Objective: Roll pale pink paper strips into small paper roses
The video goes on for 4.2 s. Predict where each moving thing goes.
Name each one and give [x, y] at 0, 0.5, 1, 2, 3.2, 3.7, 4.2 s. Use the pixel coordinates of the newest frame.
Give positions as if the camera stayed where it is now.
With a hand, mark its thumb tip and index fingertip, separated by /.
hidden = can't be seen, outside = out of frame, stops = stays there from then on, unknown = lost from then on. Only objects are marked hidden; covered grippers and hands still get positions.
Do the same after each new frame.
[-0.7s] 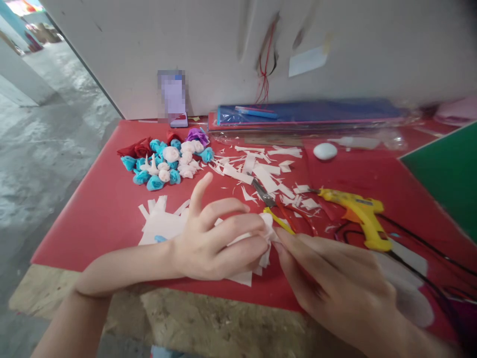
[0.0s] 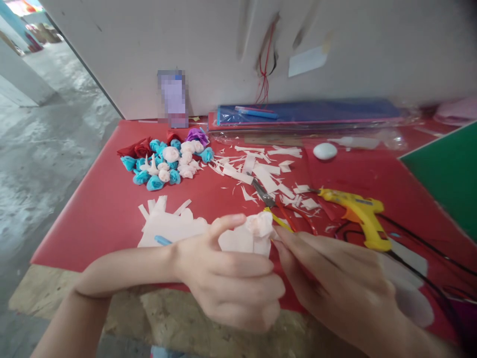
pale pink paper rose: [261, 226] [262, 226] [264, 226] [283, 224] [272, 249] [292, 247] [289, 256]
left hand: [269, 305]/[252, 298] [269, 309]/[246, 302] [271, 307]/[251, 307] [267, 235]/[268, 229] [267, 244]/[255, 242] [274, 259]/[264, 259] [265, 251]/[264, 257]
right hand: [289, 246]/[273, 236] [288, 245]/[276, 235] [287, 247]/[274, 237] [279, 236]/[278, 268] [267, 238]/[252, 234] [273, 235]/[250, 220] [261, 238]/[248, 220]

